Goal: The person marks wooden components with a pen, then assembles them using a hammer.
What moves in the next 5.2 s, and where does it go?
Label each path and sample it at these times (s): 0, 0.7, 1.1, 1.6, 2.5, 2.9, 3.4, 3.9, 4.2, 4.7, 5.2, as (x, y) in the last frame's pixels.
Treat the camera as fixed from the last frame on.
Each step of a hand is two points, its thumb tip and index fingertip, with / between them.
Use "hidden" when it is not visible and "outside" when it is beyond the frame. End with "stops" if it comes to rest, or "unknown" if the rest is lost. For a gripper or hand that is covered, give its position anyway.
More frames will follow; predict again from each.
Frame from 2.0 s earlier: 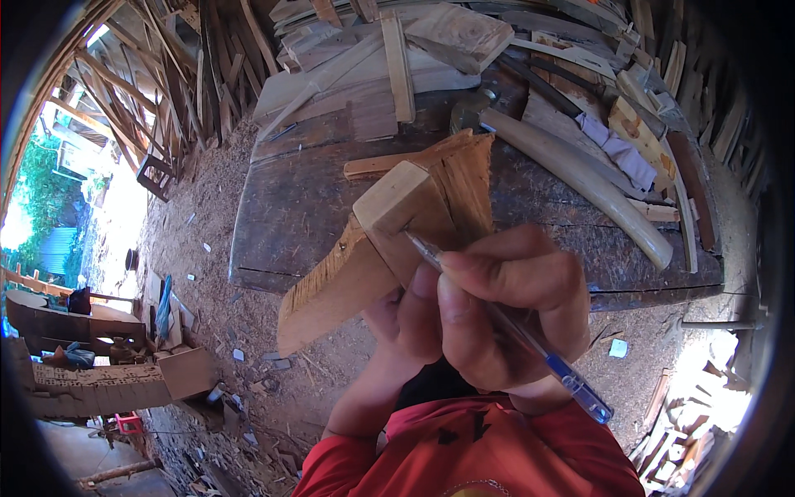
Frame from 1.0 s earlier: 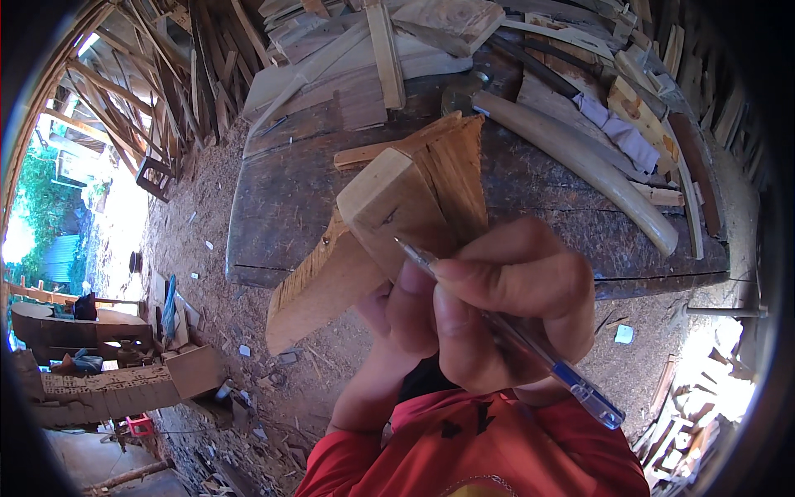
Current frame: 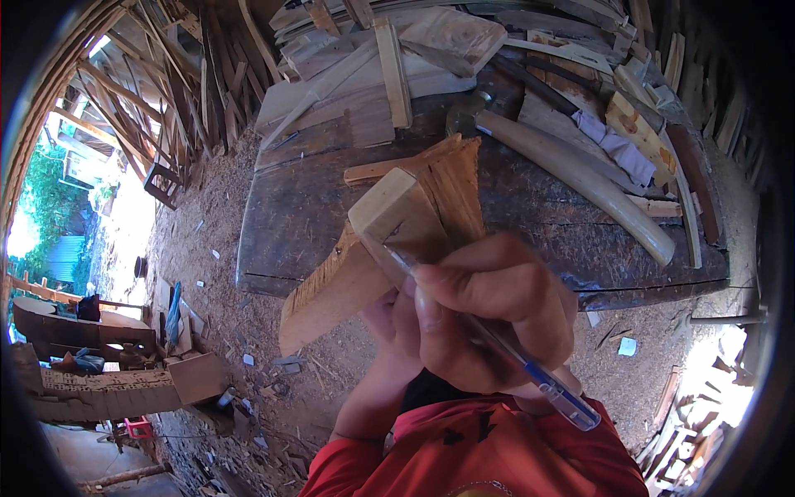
clear and blue ballpoint pen: (494, 338) (507, 328) (506, 326) (495, 338) (499, 330) (492, 328) (491, 330) (496, 329) (494, 329) (500, 321) (504, 317)
right hand: (427, 287)/(448, 281) (443, 286)/(463, 265) (442, 273)/(466, 263) (435, 283)/(453, 267) (432, 280)/(454, 277) (426, 284)/(444, 280) (424, 288)/(441, 280) (427, 285)/(444, 280) (430, 280)/(452, 280) (436, 265)/(462, 274) (449, 279)/(468, 256)

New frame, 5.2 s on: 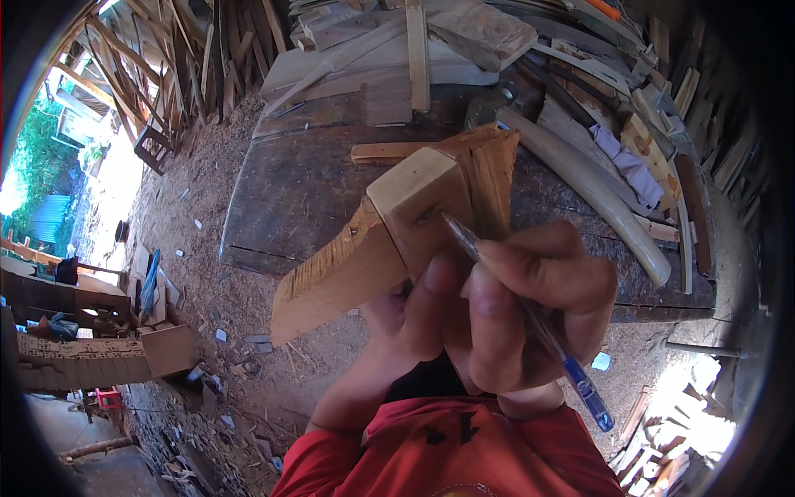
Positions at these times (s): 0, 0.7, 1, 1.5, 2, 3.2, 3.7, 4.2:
clear and blue ballpoint pen: (534, 321) (528, 330) (530, 325) (525, 322) (523, 329) (522, 334) (526, 334) (532, 323)
right hand: (479, 274)/(504, 252) (471, 274)/(500, 261) (456, 264)/(492, 276) (456, 267)/(489, 268) (454, 277)/(487, 267) (450, 277)/(482, 272) (461, 277)/(489, 252) (464, 278)/(488, 256)

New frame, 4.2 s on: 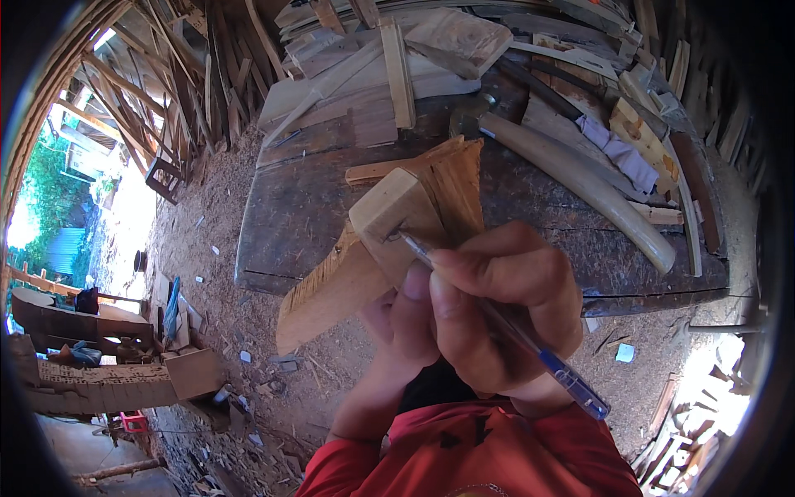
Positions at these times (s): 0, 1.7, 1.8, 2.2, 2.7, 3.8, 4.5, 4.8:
wooden block assembly with two pointed side pieces: (394, 240) (430, 233) (430, 233) (431, 229) (424, 233) (335, 200) (214, 18) (364, 54)
clear and blue ballpoint pen: (504, 324) (516, 314) (522, 310) (512, 317) (530, 303) (520, 372) hidden (703, 404)
left hand: (423, 276)/(432, 238) (450, 255)/(441, 214) (450, 256)/(440, 215) (449, 255)/(439, 220) (447, 256)/(434, 211) (155, 328)/(336, 122) unknown
right hand: (438, 287)/(452, 265) (460, 269)/(470, 259) (461, 262)/(475, 249) (459, 268)/(474, 262) (478, 251)/(487, 248) (438, 380)/(505, 340) unknown

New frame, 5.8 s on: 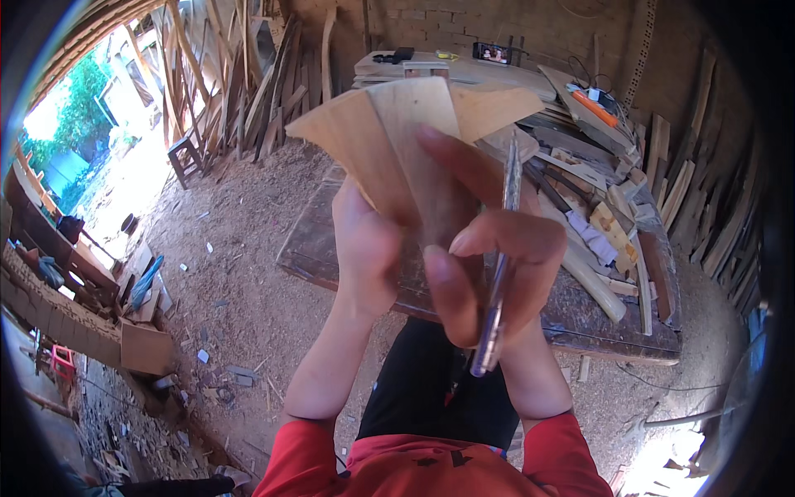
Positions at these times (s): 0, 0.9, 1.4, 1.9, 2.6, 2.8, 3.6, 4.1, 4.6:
wooden block assembly with two pointed side pieces: (416, 155) (395, 207) (401, 209) (395, 208) (382, 208) (383, 206) (342, 234) (339, 236) (330, 228)
clear and blue ballpoint pen: (504, 255) (480, 261) (474, 258) (480, 263) (469, 276) (463, 273) (422, 312) (390, 324) (393, 316)
left hand: (363, 195)/(406, 143) (417, 226)/(415, 205) (413, 239)/(416, 212) (411, 242)/(410, 212) (413, 235)/(416, 213) (390, 238)/(406, 205) (329, 266)/(361, 196) (359, 267)/(370, 211) (370, 262)/(374, 217)
right hand: (423, 250)/(466, 224) (425, 229)/(458, 213) (421, 228)/(447, 215) (428, 230)/(453, 217) (414, 233)/(433, 216) (410, 233)/(432, 216) (366, 289)/(407, 263) (341, 299)/(377, 290) (331, 301)/(367, 302)

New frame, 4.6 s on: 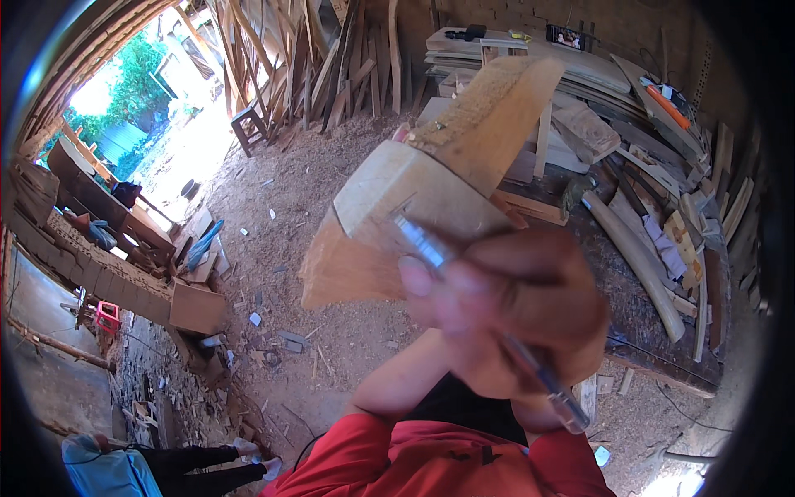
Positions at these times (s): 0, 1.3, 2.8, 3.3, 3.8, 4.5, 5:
wooden block assembly with two pointed side pieces: (416, 209) (416, 209) (501, 168) (504, 171) (502, 172) (497, 170) (491, 171)
clear and blue ballpoint pen: (494, 323) (532, 308) (614, 287) (629, 282) (630, 283) (613, 290) (622, 282)
left hand: (460, 251)/(463, 200) (467, 237)/(455, 221) (517, 194)/(506, 219) (510, 183)/(512, 210) (510, 178)/(515, 197) (497, 184)/(510, 188) (458, 195)/(493, 178)
right hand: (424, 297)/(470, 306) (454, 289)/(502, 239) (549, 228)/(582, 216) (565, 222)/(601, 207) (563, 217)/(598, 201) (557, 218)/(587, 209) (549, 215)/(587, 197)

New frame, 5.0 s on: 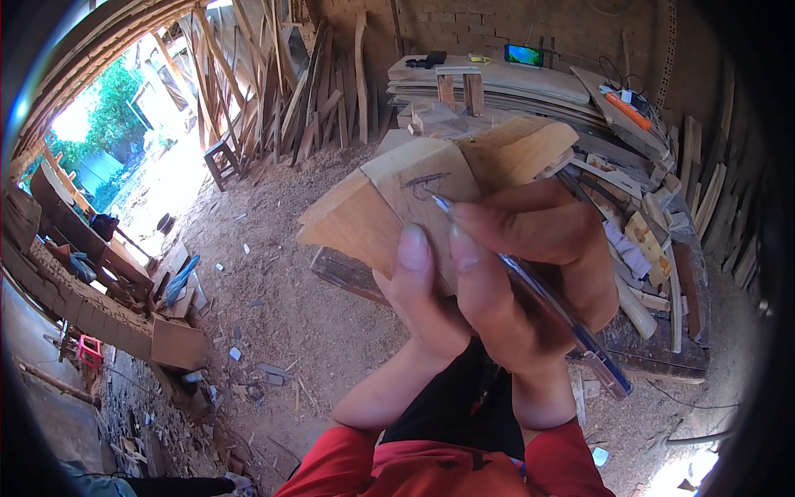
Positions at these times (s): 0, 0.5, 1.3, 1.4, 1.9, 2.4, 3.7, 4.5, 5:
wooden block assembly with two pointed side pieces: (425, 203) (426, 201) (425, 202) (425, 202) (425, 202) (438, 204) (355, 164) (470, 145) (436, 140)
clear and blue ballpoint pen: (537, 292) (547, 284) (544, 287) (536, 290) (534, 288) (565, 270) (560, 298) stops
left hand: (397, 227)/(426, 208) (386, 233)/(420, 209) (383, 235)/(426, 199) (383, 235)/(426, 199) (387, 232)/(438, 191) (367, 212)/(429, 176) (367, 123)/(395, 150) (405, 91)/(452, 110) (462, 171)/(443, 159)
right hand: (461, 240)/(491, 219) (469, 230)/(494, 210) (465, 234)/(489, 215) (466, 236)/(490, 212) (463, 236)/(486, 213) (491, 228)/(505, 205) unknown

